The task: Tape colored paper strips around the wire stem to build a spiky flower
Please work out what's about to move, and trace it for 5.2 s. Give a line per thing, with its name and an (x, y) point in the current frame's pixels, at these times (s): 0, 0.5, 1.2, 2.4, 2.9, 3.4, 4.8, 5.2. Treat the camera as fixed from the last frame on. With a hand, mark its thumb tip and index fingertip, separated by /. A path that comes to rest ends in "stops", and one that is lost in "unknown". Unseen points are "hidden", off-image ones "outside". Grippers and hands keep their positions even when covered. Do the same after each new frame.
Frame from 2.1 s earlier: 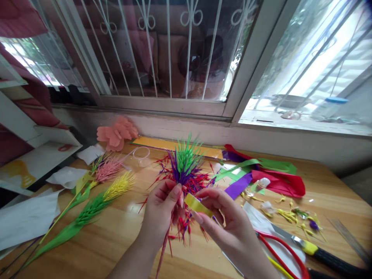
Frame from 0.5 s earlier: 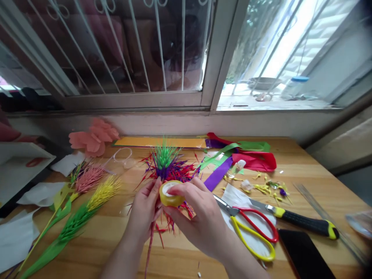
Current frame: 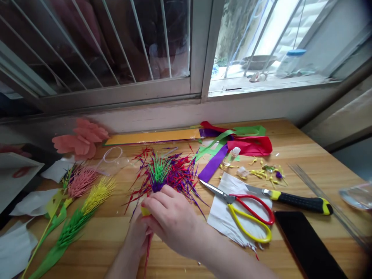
green and purple spiky paper flower on wire stem: hidden hidden (134, 192) (141, 193) (145, 193) (150, 194) (153, 194) (154, 193)
yellowish clear tape roll: (146, 209) (133, 207) (119, 204) (125, 205) (132, 203) (136, 207) (138, 206) (140, 205)
twisted purple paper strip: hidden hidden hidden (170, 179) (155, 195) (147, 195) (149, 196) (150, 195)
right hand: (146, 215)/(146, 215) (148, 210)/(144, 204) (181, 187)/(181, 183) (169, 188)/(171, 182) (155, 200)/(155, 195) (147, 195)/(149, 196) (149, 196)/(150, 199) (151, 198)/(152, 194)

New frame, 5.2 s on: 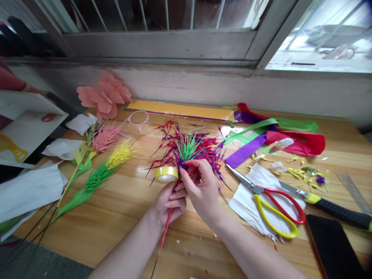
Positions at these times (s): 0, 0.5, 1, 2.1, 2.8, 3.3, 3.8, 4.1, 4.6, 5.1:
green and purple spiky paper flower on wire stem: (182, 166) (183, 167) (183, 168) hidden (175, 171) (172, 169) (173, 171) (177, 170) (175, 171) (175, 168)
yellowish clear tape roll: (166, 174) (167, 175) (167, 176) (169, 192) (175, 192) (179, 192) (177, 195) (181, 199) (183, 198) (188, 194)
right hand: (184, 169)/(185, 166) (181, 173)/(193, 167) (182, 175)/(192, 171) (174, 198)/(164, 193) unknown

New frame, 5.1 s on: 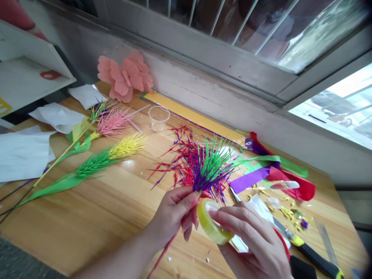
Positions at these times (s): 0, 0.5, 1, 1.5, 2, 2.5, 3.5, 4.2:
green and purple spiky paper flower on wire stem: (199, 185) (199, 184) (198, 183) (192, 179) (193, 182) (195, 185) (192, 183) (197, 184)
yellowish clear tape roll: (215, 221) (212, 219) (208, 219) (219, 217) (211, 219) (209, 224) (210, 215) (215, 217)
left hand: (197, 194)/(201, 206) (194, 191)/(195, 200) (197, 192)/(189, 189) (192, 186)/(187, 191) (192, 188)/(186, 191) (193, 186)/(189, 187) (193, 193)/(186, 191) (197, 195)/(192, 192)
right hand: (224, 229)/(212, 217) (221, 229)/(214, 217) (217, 232)/(211, 224) (222, 230)/(220, 222) (216, 233)/(215, 224) (210, 237)/(210, 227) (211, 224)/(211, 220) (223, 231)/(209, 218)

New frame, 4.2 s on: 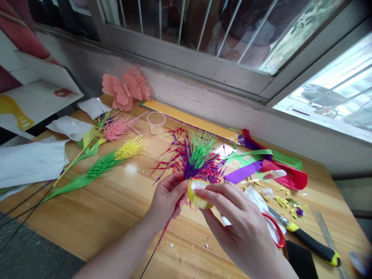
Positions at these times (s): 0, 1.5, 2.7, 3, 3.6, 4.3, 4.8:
yellowish clear tape roll: (201, 194) hidden (169, 176) stops
twisted purple paper strip: hidden hidden (199, 173) (187, 169) stops
right hand: (208, 205)/(196, 194) (198, 183)/(193, 179) (201, 177)/(202, 175) (187, 170)/(189, 170) stops

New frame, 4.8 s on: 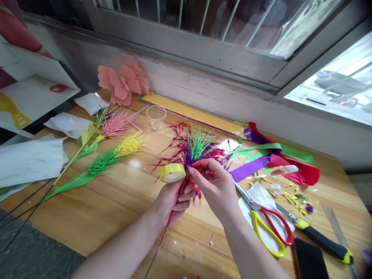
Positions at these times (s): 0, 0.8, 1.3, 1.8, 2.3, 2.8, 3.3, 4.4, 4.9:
green and purple spiky paper flower on wire stem: (189, 164) (190, 165) (192, 170) (189, 168) (194, 177) (197, 179) (202, 179) (223, 199) (219, 195)
yellowish clear tape roll: (172, 172) (174, 173) (174, 174) (190, 191) (204, 208) (212, 201) (220, 205) (261, 244) (262, 247)
left hand: (186, 173)/(189, 184) (190, 176)/(188, 185) (191, 178)/(189, 186) (190, 177)/(188, 185) (192, 182)/(189, 193) (194, 189)/(195, 196) (196, 190)/(196, 191) (222, 213)/(218, 208) (219, 209)/(213, 207)
right hand: (191, 168)/(193, 169) (195, 177)/(192, 166) (202, 180)/(182, 155) (199, 203)/(192, 191) (209, 225)/(210, 200) (208, 186)/(200, 188) (211, 179)/(206, 187) (250, 209)/(239, 221) (255, 220)/(234, 214)

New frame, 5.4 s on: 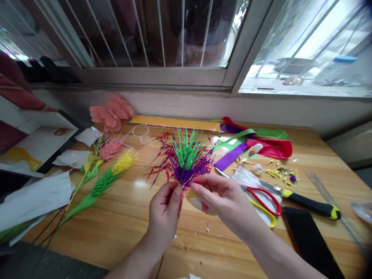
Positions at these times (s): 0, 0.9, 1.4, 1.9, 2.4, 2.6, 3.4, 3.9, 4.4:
green and purple spiky paper flower on wire stem: (184, 179) (181, 179) (180, 178) (178, 176) (177, 171) (181, 170) (178, 168) (183, 161) (182, 146)
yellowish clear tape roll: (201, 200) (196, 200) (196, 198) (194, 192) (196, 188) (199, 188) (196, 185) (198, 178) (198, 172)
left hand: (181, 186)/(184, 192) (177, 185)/(174, 192) (177, 184)/(177, 193) (178, 185)/(174, 191) (174, 179)/(175, 186) (178, 179)/(179, 182) (174, 176)/(178, 178) (179, 168)/(180, 174) (180, 153)/(184, 170)
right hand: (189, 184)/(186, 190) (185, 183)/(185, 191) (187, 184)/(184, 190) (187, 188)/(187, 181) (189, 188)/(188, 182) (186, 184)/(185, 182) (184, 181)/(182, 178) (186, 175)/(187, 169) (194, 175)/(195, 159)

